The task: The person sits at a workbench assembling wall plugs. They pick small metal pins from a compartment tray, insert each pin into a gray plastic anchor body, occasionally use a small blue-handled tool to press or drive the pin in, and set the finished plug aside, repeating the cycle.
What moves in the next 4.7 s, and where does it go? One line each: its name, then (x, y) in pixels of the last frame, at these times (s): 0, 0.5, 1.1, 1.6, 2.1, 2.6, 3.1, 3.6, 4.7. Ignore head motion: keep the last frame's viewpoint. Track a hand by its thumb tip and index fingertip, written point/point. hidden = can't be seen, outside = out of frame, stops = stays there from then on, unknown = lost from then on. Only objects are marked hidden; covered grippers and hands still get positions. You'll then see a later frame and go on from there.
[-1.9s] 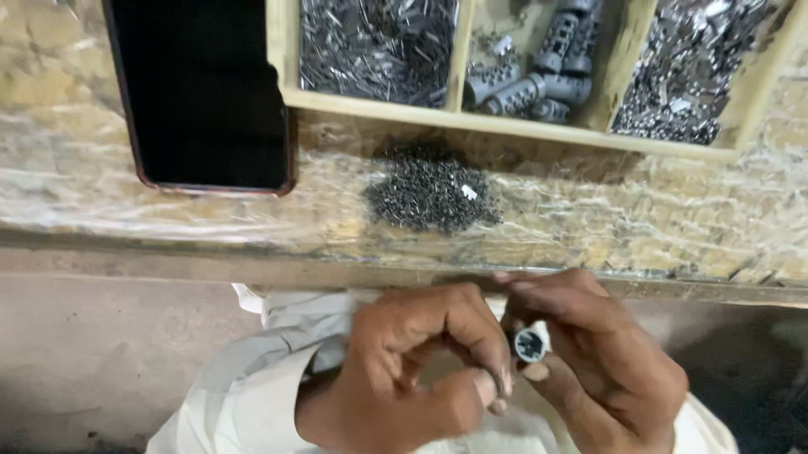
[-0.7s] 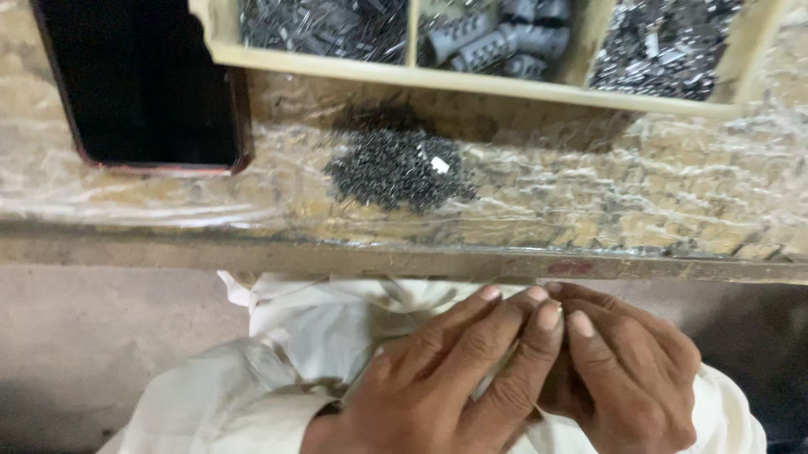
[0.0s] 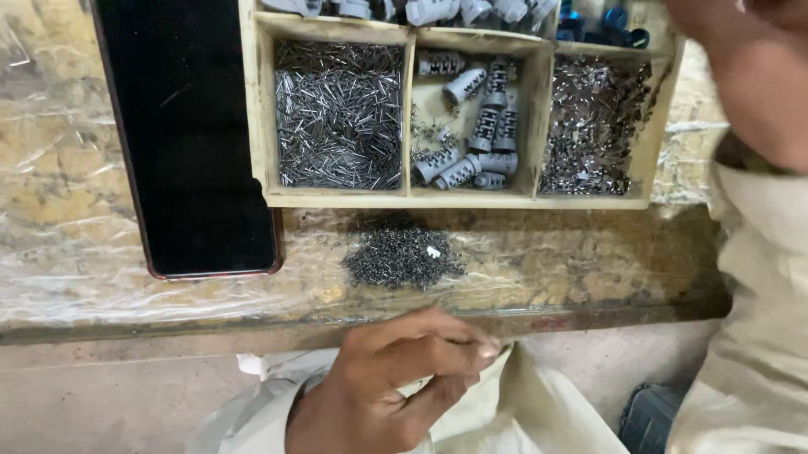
gray slotted plastic cylinder: (462, 368) (478, 345) (447, 381) (418, 415) (424, 388) (452, 374) hidden hidden hidden
blue slotted cap: hidden (531, 355) (486, 404) (438, 417) (441, 391) (466, 374) (508, 385) hidden hidden
black-headed keys on a ring: hidden hidden hidden hidden (769, 308) (527, 379) (526, 391) hidden hidden
left hand: (469, 378)/(471, 368) (477, 376)/(469, 370) (497, 390)/(467, 297) (476, 419)/(474, 385) (458, 409)/(456, 375) (465, 405)/(455, 361) (486, 387)/(490, 351) (485, 400)/(467, 319) outside
right hand: (653, 72)/(642, 48) (539, 381)/(550, 340) (530, 410)/(532, 401) (744, 192)/(790, 159) (697, 284)/(701, 273) (535, 391)/(536, 368) (544, 380)/(551, 347) (637, 189)/(620, 155) (555, 405)/(566, 375)

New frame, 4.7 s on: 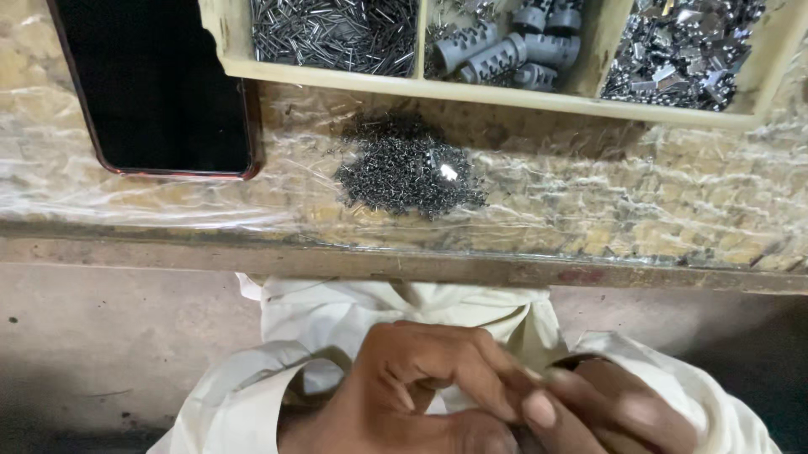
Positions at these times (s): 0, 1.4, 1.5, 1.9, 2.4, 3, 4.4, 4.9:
small flat metal piece: hidden (485, 349) (491, 345) (514, 330) (497, 342) hidden (506, 337) (503, 334)
left hand: (480, 428)/(484, 412) (470, 348)/(466, 334) (474, 343)/(466, 325) (503, 340)/(496, 324) (482, 350)/(479, 334) (499, 329)/(493, 323) (489, 346)/(499, 335) (486, 329)/(490, 320)
right hand: (573, 368)/(592, 338) (516, 362)/(523, 347) (512, 358)/(519, 346) (530, 333)/(533, 323) (531, 343)/(530, 337) (614, 298)/(611, 287) (565, 336)/(584, 348) (546, 337)/(562, 347)

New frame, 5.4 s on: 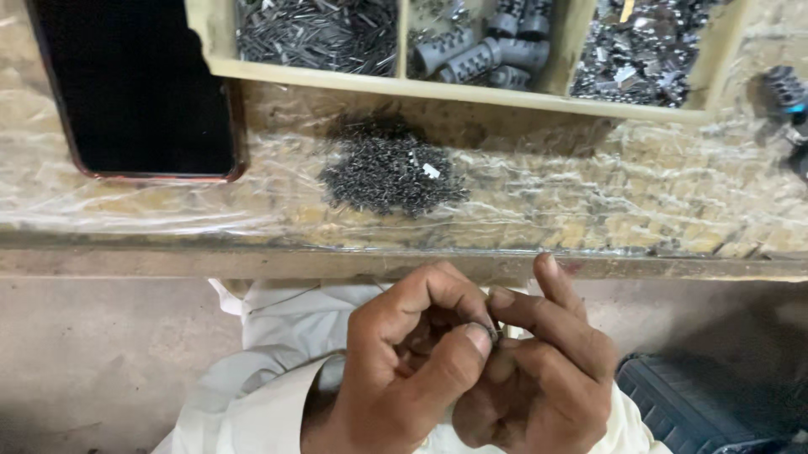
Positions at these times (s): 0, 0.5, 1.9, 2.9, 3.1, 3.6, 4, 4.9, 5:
gray slotted plastic cylinder: hidden hidden hidden (522, 353) (515, 350) (503, 364) (501, 330) (479, 292) (477, 295)
small flat metal piece: (491, 334) (502, 332) (472, 285) (478, 344) (480, 354) hidden hidden hidden hidden
left hand: (476, 331)/(479, 327) (485, 331)/(489, 329) (458, 295)/(459, 280) (454, 353)/(459, 346) (447, 369)/(448, 359) (457, 395)/(431, 392) (492, 345)/(469, 340) (480, 315)/(471, 313) (483, 321)/(480, 314)
right hand: (497, 347)/(516, 356) (500, 340)/(521, 342) outside (516, 354)/(518, 312) (505, 342)/(516, 305) (514, 368)/(504, 322) (524, 337)/(537, 316) outside outside

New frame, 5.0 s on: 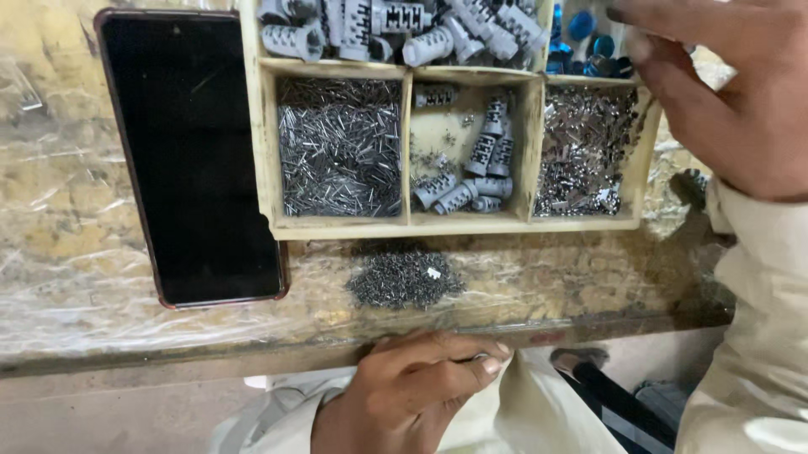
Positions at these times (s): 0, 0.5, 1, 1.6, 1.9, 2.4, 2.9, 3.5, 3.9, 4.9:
gray slotted plastic cylinder: hidden (699, 187) (699, 187) (699, 187) (699, 187) (699, 187) (699, 187) (506, 411) (476, 397) (466, 409)
blue slotted cap: hidden hidden (716, 202) (716, 202) (716, 202) (716, 202) (716, 202) (542, 404) (507, 398) (491, 409)
black-headed keys on a ring: hidden hidden (728, 229) (728, 229) (728, 229) (728, 229) (756, 252) (573, 397) (552, 398) (519, 408)
gray slotted plastic cylinder: (480, 359) hidden hidden (464, 370) (487, 402) outside (463, 388) (476, 376) stops
blue slotted cap: hidden hidden (583, 300) (514, 358) (495, 390) outside (479, 390) (488, 376) (487, 375) (497, 376)
left hand: (487, 383)/(484, 378) (487, 383)/(492, 370) (477, 385)/(475, 384) (451, 406)/(453, 396) (455, 412)/(445, 405) outside/(568, 421) (481, 398)/(478, 365) (473, 378)/(475, 355) (457, 389)/(474, 357) (493, 424)/(480, 346)
right hand: (629, 89)/(633, 59) (599, 39)/(592, 24) (588, 254)/(576, 242) (528, 365)/(536, 337) (508, 397)/(510, 361) (554, 423)/(556, 432) (697, 289)/(707, 267) (543, 359)/(495, 339) (549, 368)/(521, 331) (508, 442)/(577, 378)

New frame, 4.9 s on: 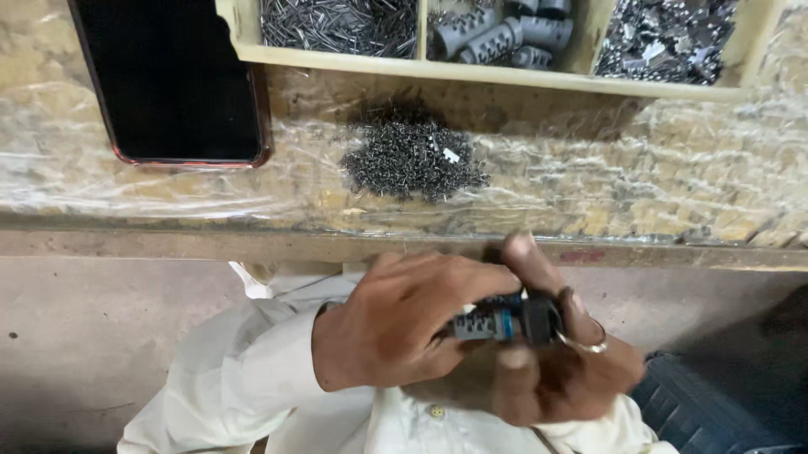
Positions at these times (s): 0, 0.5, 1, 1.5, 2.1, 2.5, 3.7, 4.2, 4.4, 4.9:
small flat metal piece: hidden hidden hidden hidden hidden hidden (471, 360) (461, 325) (477, 316) (447, 325)
left hand: (503, 354)/(500, 262) (523, 381)/(503, 243) (511, 353)/(497, 262) (508, 338)/(500, 266) (497, 336)/(483, 270) (495, 323)/(484, 268) (462, 352)/(444, 340) (467, 319)/(455, 310) (462, 319)/(461, 310) (454, 306)/(461, 285)
right hand: (519, 371)/(618, 303) (687, 124)/(701, 42) (726, 86)/(730, 68) (764, 60)/(770, 48) (682, 235)/(704, 217) (662, 192)/(680, 190) (520, 245)/(548, 198) (592, 194)/(606, 178) (568, 211)/(586, 172) (585, 225)/(602, 221)

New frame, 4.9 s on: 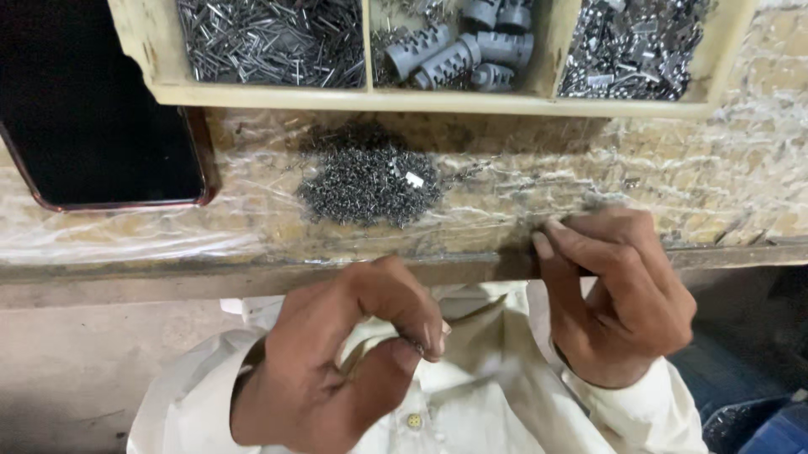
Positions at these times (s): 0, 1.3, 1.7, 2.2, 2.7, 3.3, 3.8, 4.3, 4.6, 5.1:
small flat metal piece: (419, 348) (496, 337) (491, 347) (469, 324) (449, 303) (425, 333) (487, 327) (489, 336) (486, 334) (459, 300)
left hand: (427, 326)/(432, 307) (474, 354)/(472, 339) (500, 345)/(500, 340) (416, 328)/(404, 316) (439, 322)/(430, 305) (408, 320)/(421, 315) (462, 333)/(463, 324) (473, 346)/(469, 328) (472, 349)/(467, 330) (443, 306)/(447, 284)
right hand: (559, 226)/(576, 223) (516, 335)/(516, 329) (517, 330)/(520, 322) (422, 132)/(382, 91) (418, 71)/(419, 56) (514, 263)/(532, 267) (495, 337)/(520, 328) (502, 323)/(522, 319) (489, 319)/(517, 319) (546, 50)/outside

